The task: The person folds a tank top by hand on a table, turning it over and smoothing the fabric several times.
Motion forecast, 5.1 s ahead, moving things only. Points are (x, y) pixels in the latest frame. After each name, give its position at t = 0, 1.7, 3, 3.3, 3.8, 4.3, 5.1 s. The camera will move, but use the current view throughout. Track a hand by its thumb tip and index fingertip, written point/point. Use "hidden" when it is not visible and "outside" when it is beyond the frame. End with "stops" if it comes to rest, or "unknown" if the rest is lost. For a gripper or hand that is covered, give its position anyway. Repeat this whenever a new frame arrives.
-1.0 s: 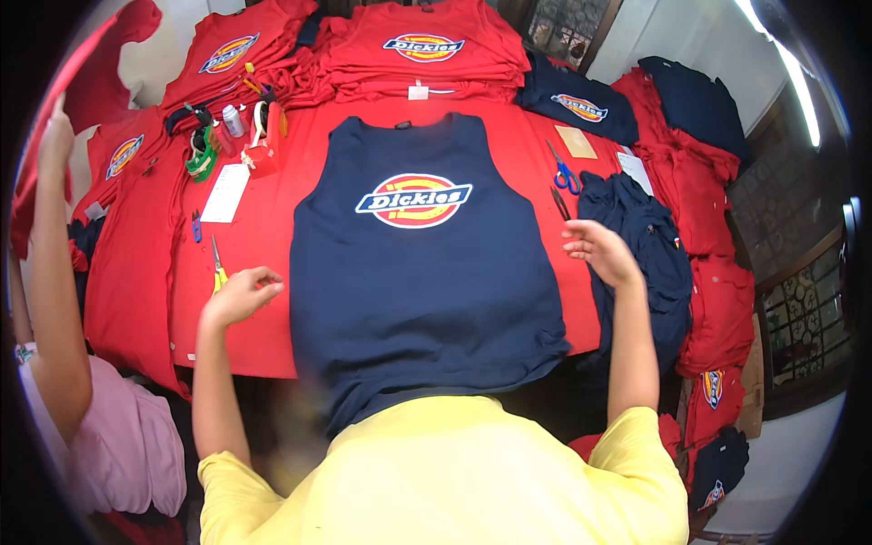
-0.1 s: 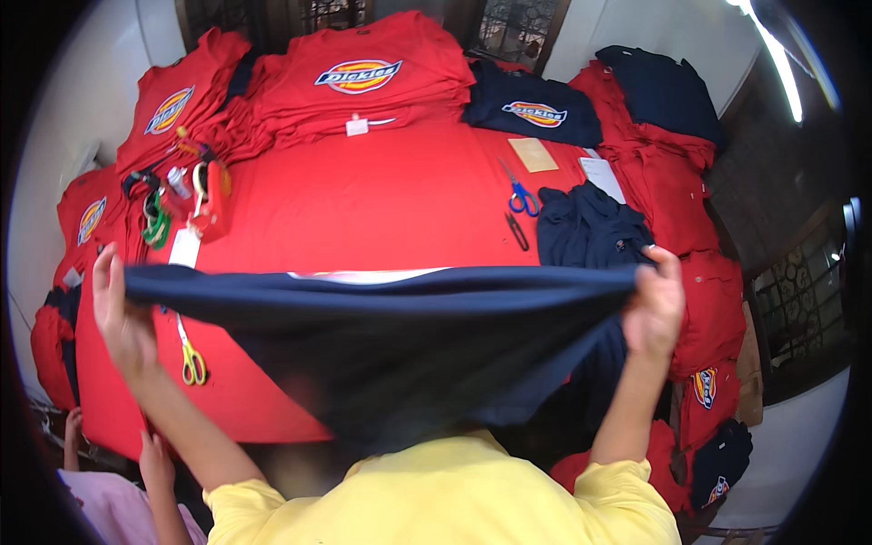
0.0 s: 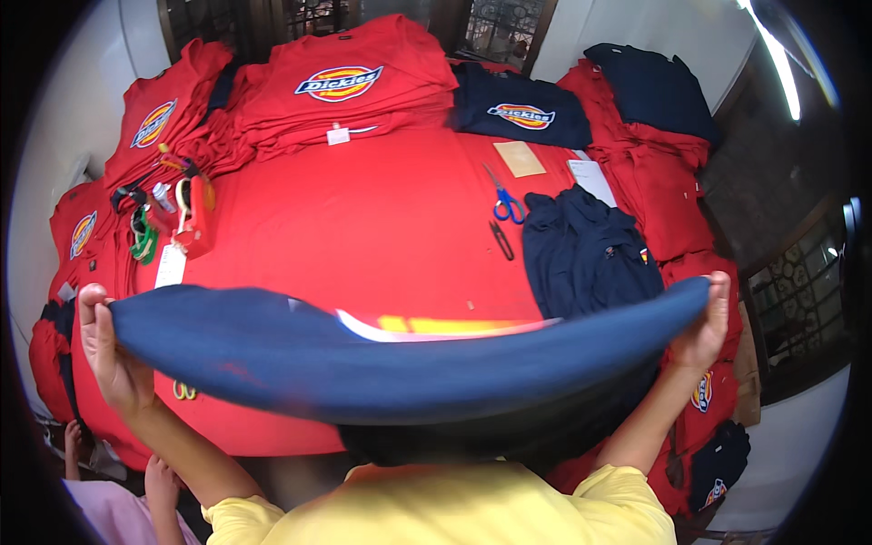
navy Dickies tank top: hidden hidden (588, 282) (491, 338) (362, 386) (330, 413) (334, 463)
left hand: (97, 297)/(95, 274) (477, 414)/(491, 444) (282, 365)/(275, 345) (336, 399)/(331, 361) (267, 391)/(258, 384) (227, 447)/(219, 439) (259, 520)/(270, 493)
right hand: (713, 281)/(711, 271) (431, 257)/(426, 252) (598, 248)/(606, 252) (394, 306)/(398, 303) (393, 302)/(391, 289) (408, 318)/(410, 308) (429, 397)/(421, 391)

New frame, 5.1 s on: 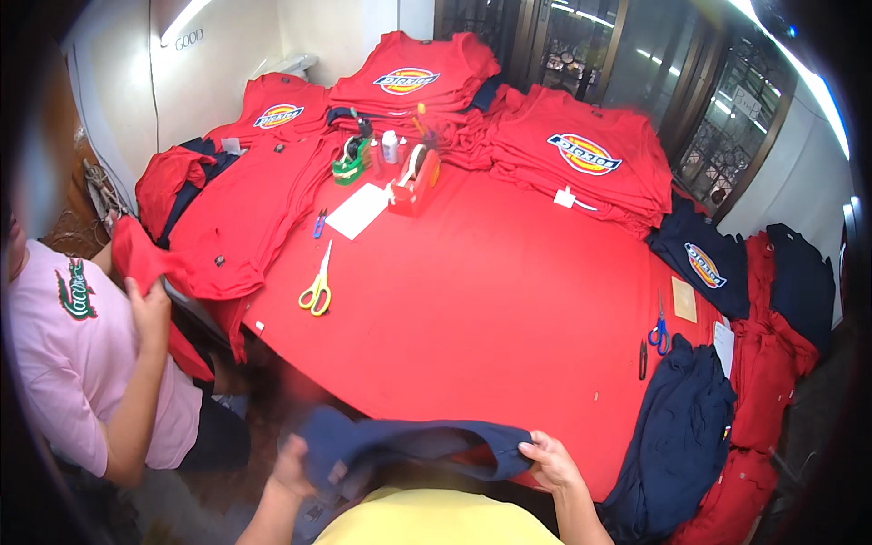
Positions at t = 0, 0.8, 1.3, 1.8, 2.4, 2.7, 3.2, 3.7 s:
navy Dickies tank top: (416, 450) (468, 438) (513, 336) (496, 339) (498, 343) (502, 332) (485, 349) (489, 353)
left hand: (302, 447)/(330, 434) (346, 405)/(365, 396) (442, 231)/(451, 210) (457, 210)/(474, 226) (463, 204)/(478, 223) (462, 200)/(477, 208) (457, 222)/(454, 234) (461, 233)/(449, 223)
right hand: (528, 446)/(523, 438) (599, 457)/(572, 440) (660, 290)/(623, 274) (620, 256)/(587, 260) (614, 259)/(598, 260) (628, 254)/(610, 250) (593, 265)/(594, 262) (584, 268)/(589, 273)

